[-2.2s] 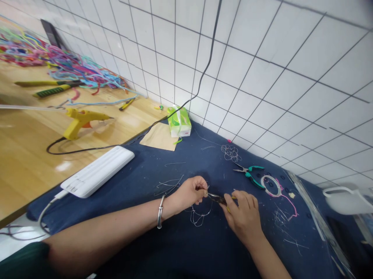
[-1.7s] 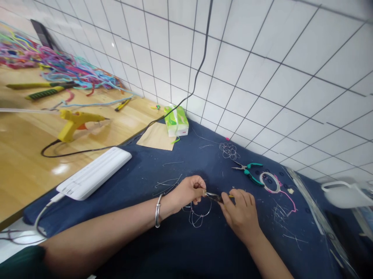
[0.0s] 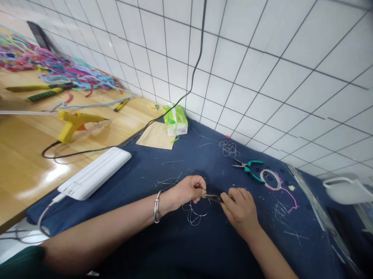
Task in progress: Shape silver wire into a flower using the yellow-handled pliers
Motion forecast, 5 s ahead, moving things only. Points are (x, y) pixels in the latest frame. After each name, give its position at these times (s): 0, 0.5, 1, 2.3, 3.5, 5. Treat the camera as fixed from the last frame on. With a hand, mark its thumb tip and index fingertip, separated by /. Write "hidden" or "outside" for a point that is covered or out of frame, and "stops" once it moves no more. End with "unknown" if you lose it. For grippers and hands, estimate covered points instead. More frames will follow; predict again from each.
yellow-handled pliers: (221, 198) (220, 199) (220, 195) (221, 180) stops
silver wire flower: (197, 209) (197, 209) (198, 205) (199, 188) (199, 190) (203, 188)
left hand: (206, 194)/(206, 191) (206, 193)/(205, 190) (208, 187)/(206, 185) (207, 178)/(207, 172) (204, 178)/(207, 176) (207, 175)/(210, 171)
right hand: (224, 201)/(222, 196) (223, 202)/(221, 196) (226, 197)/(223, 191) (225, 183)/(222, 176) (222, 184)/(221, 178) (224, 183)/(224, 177)

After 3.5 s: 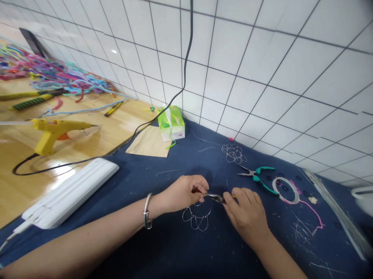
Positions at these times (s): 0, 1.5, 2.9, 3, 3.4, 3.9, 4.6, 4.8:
silver wire flower: (198, 214) (201, 212) (211, 203) (212, 203) (214, 202) (214, 194) (211, 199) (211, 198)
left hand: (203, 197)/(207, 192) (207, 193)/(211, 188) (211, 197)/(209, 200) (211, 198)/(209, 201) (213, 200)/(209, 203) (213, 195)/(211, 205) (214, 196)/(214, 200) (212, 194)/(212, 201)

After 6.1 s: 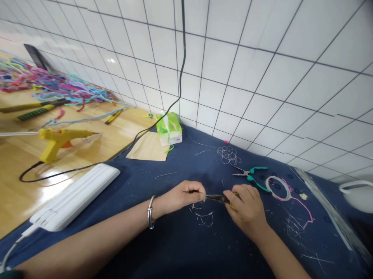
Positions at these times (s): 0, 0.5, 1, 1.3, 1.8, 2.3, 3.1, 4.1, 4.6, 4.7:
right hand: (229, 200)/(225, 193) (225, 201)/(223, 197) (221, 203)/(219, 200) (219, 204)/(218, 202) (219, 204)/(218, 203) (221, 204)/(220, 201) (226, 200)/(223, 197) stops

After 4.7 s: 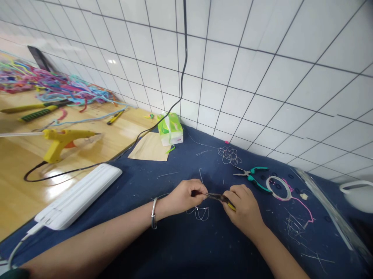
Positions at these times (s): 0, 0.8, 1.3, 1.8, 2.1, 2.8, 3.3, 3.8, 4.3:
yellow-handled pliers: (224, 200) (227, 200) (232, 196) (231, 194) (230, 194) stops
silver wire flower: (200, 209) (203, 212) (212, 204) (215, 204) (213, 204) (210, 203) stops
left hand: (204, 195)/(206, 199) (208, 196)/(211, 199) (217, 188)/(217, 193) (219, 188)/(218, 193) (216, 187)/(218, 189) (214, 187)/(215, 190) (215, 188)/(216, 189) (213, 186)/(214, 188) (214, 189)/(215, 188)
right hand: (225, 199)/(225, 198) (226, 203)/(226, 200) (234, 195)/(232, 194) (234, 195)/(231, 193) (228, 195)/(228, 195) (227, 196)/(227, 198) stops

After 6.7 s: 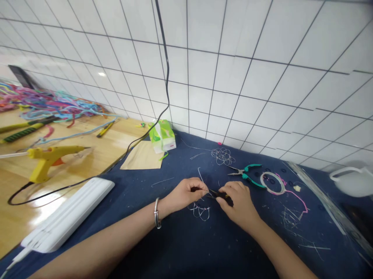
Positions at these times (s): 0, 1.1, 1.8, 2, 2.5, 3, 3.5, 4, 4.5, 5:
yellow-handled pliers: (223, 197) (230, 206) stops
silver wire flower: (200, 208) (214, 198) (210, 197) (211, 199) (211, 203) stops
left hand: (205, 192)/(208, 194) (210, 186)/(213, 186) (212, 182)/(218, 183) (211, 181)/(218, 182) (215, 185)/(217, 186) (215, 186)/(219, 189) (213, 184)/(217, 186) (214, 185)/(217, 187) (214, 185)/(219, 187) (213, 189)/(219, 191)
right hand: (220, 198)/(220, 193) (219, 185)/(215, 178) (227, 174)/(226, 178) (227, 174)/(227, 177) (225, 176)/(224, 179) (227, 173)/(227, 177) (229, 171)/(229, 175) (226, 175)/(226, 179) stops

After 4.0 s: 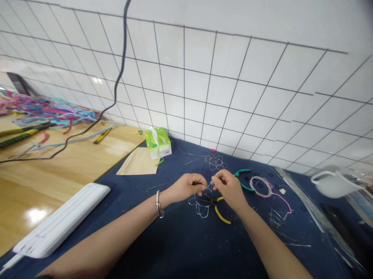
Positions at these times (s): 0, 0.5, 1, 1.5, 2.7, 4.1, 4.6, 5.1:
yellow-handled pliers: (219, 206) (219, 206) (219, 206) (219, 206) (219, 206) (218, 207) (221, 204) (224, 193)
right hand: (215, 178)/(216, 182) (215, 178)/(216, 182) (214, 179)/(215, 183) (213, 180)/(215, 184) (210, 184)/(211, 182) (211, 196)/(213, 190) (225, 209)/(222, 203) (222, 199)/(222, 189)

